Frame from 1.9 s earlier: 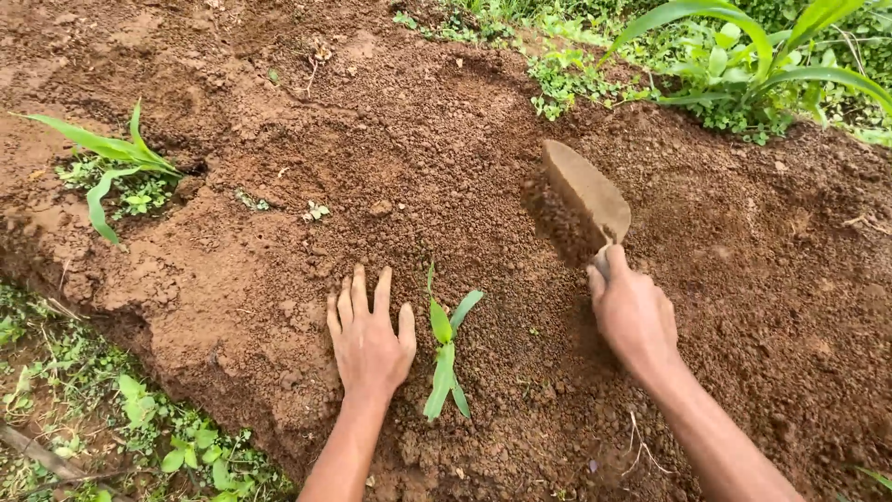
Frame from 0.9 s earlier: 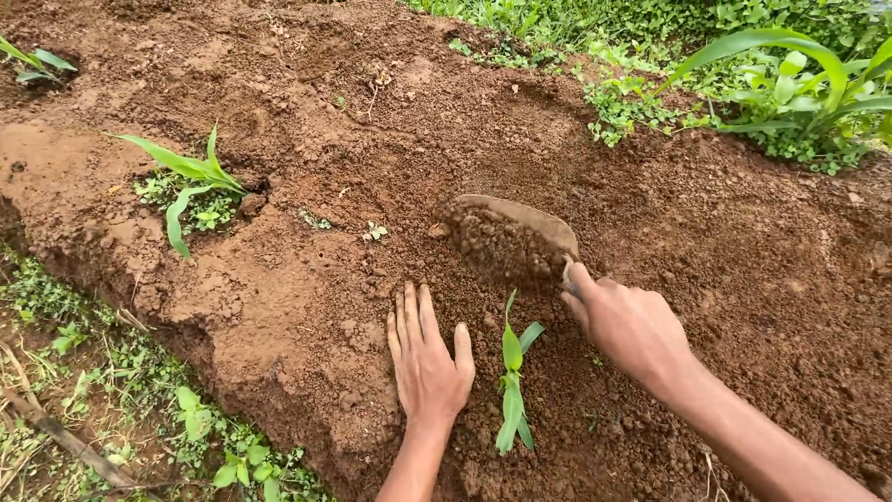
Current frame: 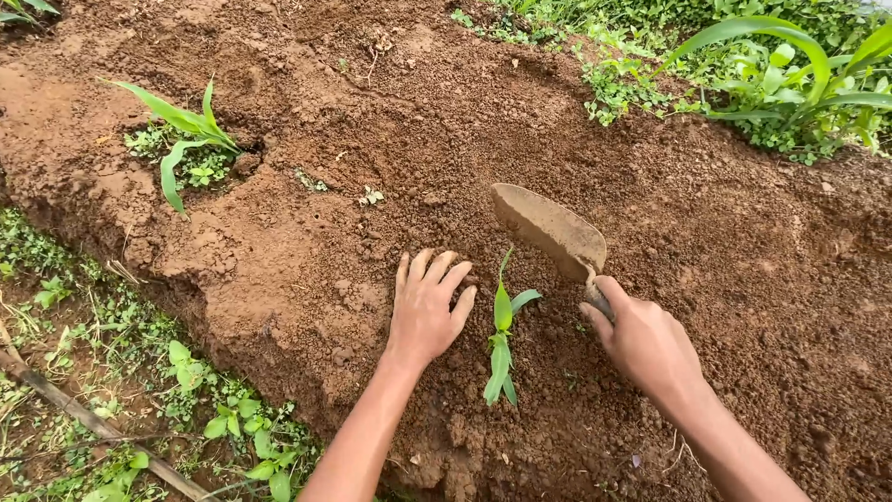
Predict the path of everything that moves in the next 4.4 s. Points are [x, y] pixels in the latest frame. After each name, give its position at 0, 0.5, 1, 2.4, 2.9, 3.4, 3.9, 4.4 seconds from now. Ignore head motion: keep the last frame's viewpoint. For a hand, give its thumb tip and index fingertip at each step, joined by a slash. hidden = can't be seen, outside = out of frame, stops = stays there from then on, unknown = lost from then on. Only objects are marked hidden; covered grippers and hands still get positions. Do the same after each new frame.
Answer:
metal hand trowel: [567, 248] [608, 338] [632, 340] hidden hidden [632, 299] [410, 197] [436, 207]
left hand: [474, 290]/[471, 268] [479, 381]/[479, 343] [487, 416]/[473, 381] [492, 417]/[447, 358] [484, 412]/[446, 355] [470, 414]/[448, 354] [396, 328]/[391, 329] [362, 203]/[366, 179]
right hand: [588, 317]/[592, 297] [622, 426]/[625, 416] [643, 431]/[646, 420] unknown

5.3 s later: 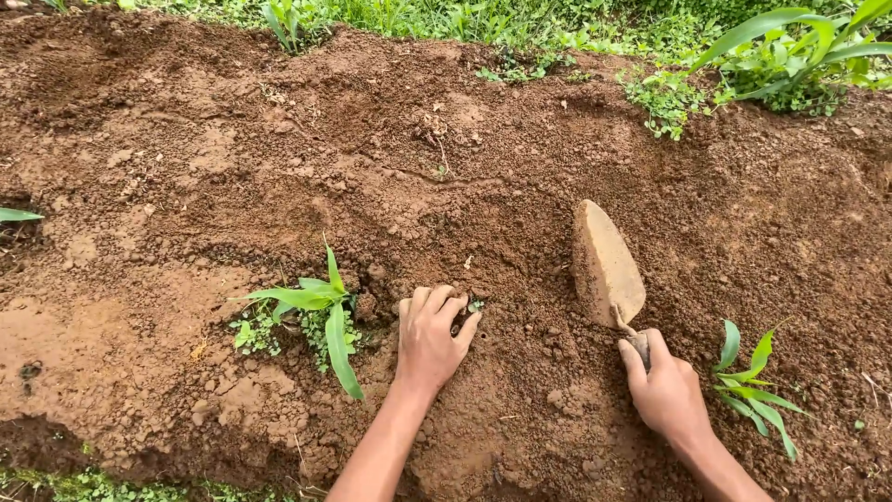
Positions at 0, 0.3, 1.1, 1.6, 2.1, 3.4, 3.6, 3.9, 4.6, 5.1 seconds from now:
metal hand trowel: [613, 282] [612, 281] [611, 283] [430, 215] [420, 222] [412, 222] stops
small leafy weed clump: [255, 332] [255, 332] [255, 332] [255, 332] [255, 332] [266, 317] [211, 301] hidden hidden hidden
left hand: [474, 310]/[464, 296] [455, 299]/[460, 301] [454, 293]/[455, 299] [334, 394]/[342, 392] [343, 351]/[330, 326] [256, 351]/[267, 337] [219, 306]/[239, 303] [282, 302]/[288, 274] [255, 319]/[268, 304] [143, 419]/[108, 403]
right hand: [624, 345]/[636, 362] [625, 346]/[635, 362] [617, 345]/[639, 365] [458, 281]/[468, 293] [443, 282]/[460, 281] [445, 272]/[457, 284] stops

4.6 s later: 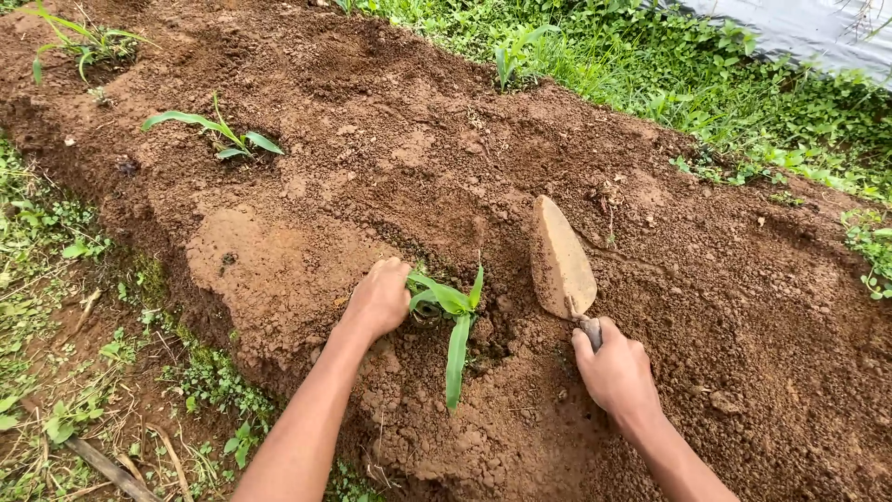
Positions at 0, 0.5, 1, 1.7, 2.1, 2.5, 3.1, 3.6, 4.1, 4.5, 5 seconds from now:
left hand: [390, 299]/[405, 292] [287, 339]/[269, 314] [438, 324]/[432, 316] [455, 322]/[446, 329] [448, 319]/[448, 324] [371, 343]/[376, 336] [406, 306]/[410, 287] [295, 316]/[285, 291] [534, 314]/[542, 296] [481, 304]/[474, 296] [451, 272]/[443, 256]

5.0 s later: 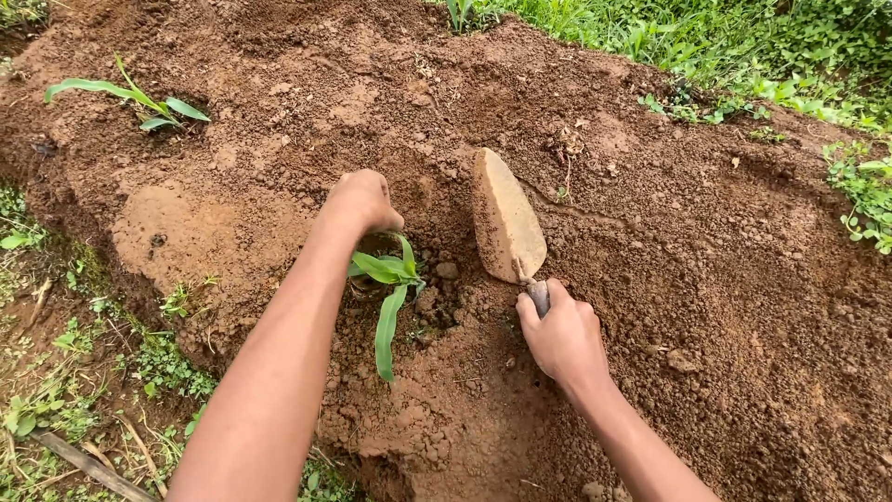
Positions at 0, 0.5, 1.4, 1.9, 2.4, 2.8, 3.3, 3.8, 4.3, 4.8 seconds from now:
left hand: [400, 240]/[392, 224] [374, 276]/[380, 251] [411, 299]/[425, 276] [424, 295]/[422, 285] [314, 273]/[322, 249] [346, 296]/[350, 283] [283, 264]/[287, 271] [333, 273]/[322, 273] [164, 334]/[137, 324] [207, 319]/[207, 302]

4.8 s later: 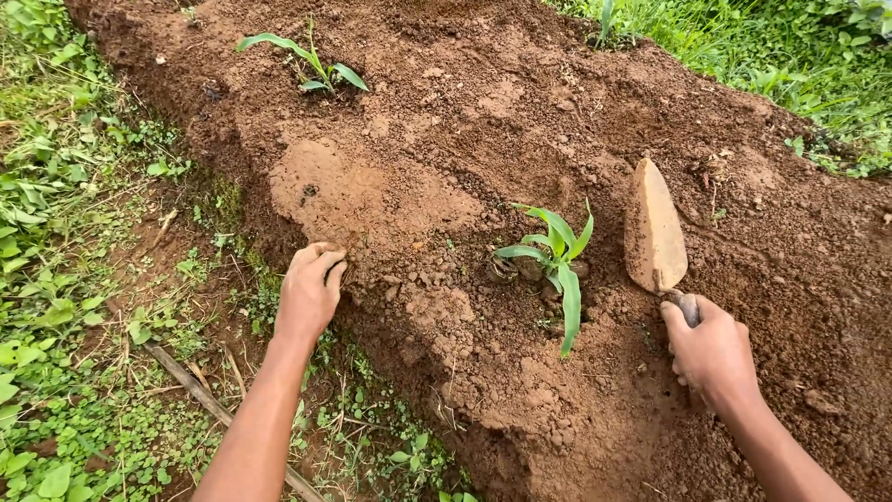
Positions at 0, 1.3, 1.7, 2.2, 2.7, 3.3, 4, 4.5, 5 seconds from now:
metal hand trowel: [656, 245] [848, 221] [850, 219] [852, 218] [850, 218] [852, 219] [848, 218] [859, 223] [851, 218]
thin dry twig: [715, 197] [715, 197] [729, 212] [739, 145] [734, 129] [789, 164] [772, 151] [588, 307] hidden
left hand: [343, 270]/[342, 255] [704, 189]/[691, 158] [709, 179]/[706, 164] [698, 173]/[689, 185] [711, 170]/[699, 196] [733, 204]/[727, 208] [740, 199]/[737, 222] [543, 339]/[531, 350] unknown
right hand: [668, 307]/[668, 333] [801, 280]/[803, 300] [809, 282]/[804, 299] [810, 284]/[804, 298] [813, 284]/[806, 296] [812, 285]/[803, 300] [814, 286]/[803, 300] [825, 283]/[816, 298] [813, 279]/[809, 297]

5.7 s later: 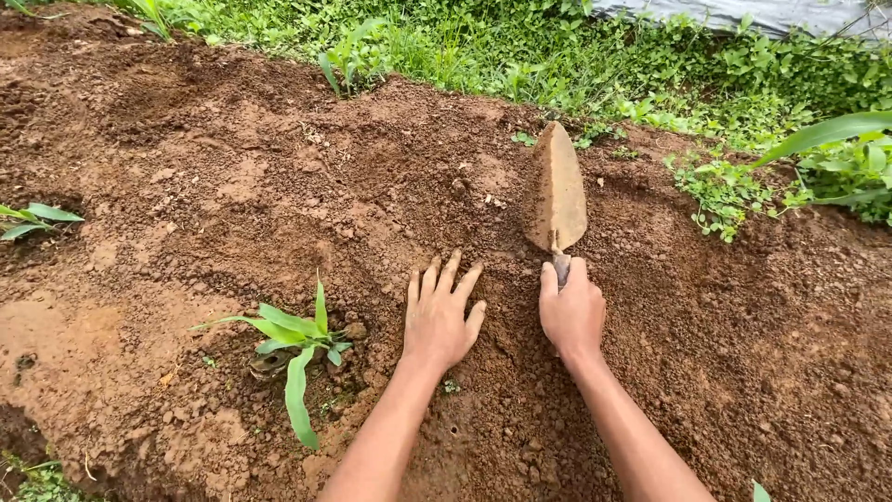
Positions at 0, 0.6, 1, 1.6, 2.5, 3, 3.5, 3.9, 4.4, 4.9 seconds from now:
metal hand trowel: [557, 208] [613, 223] [571, 279] [641, 290] [534, 260] [551, 294] [502, 293] [600, 344] [464, 276] [566, 291]
left hand: [480, 303]/[478, 268] [466, 303]/[470, 267] [452, 284]/[454, 253] [460, 286]/[455, 261] [430, 268]/[435, 251] [432, 265]/[437, 250] [413, 268]/[426, 244] [426, 267]/[440, 251] [408, 262]/[424, 245] [527, 413]/[532, 364]
right hand: [541, 271]/[552, 283] [594, 278]/[612, 280] [555, 351]/[567, 346] [606, 340]/[618, 339] [514, 333]/[526, 327] [518, 361]/[535, 363] [504, 369]/[519, 374] [577, 412]/[585, 400] [451, 363]/[461, 351] [557, 344]/[565, 351]

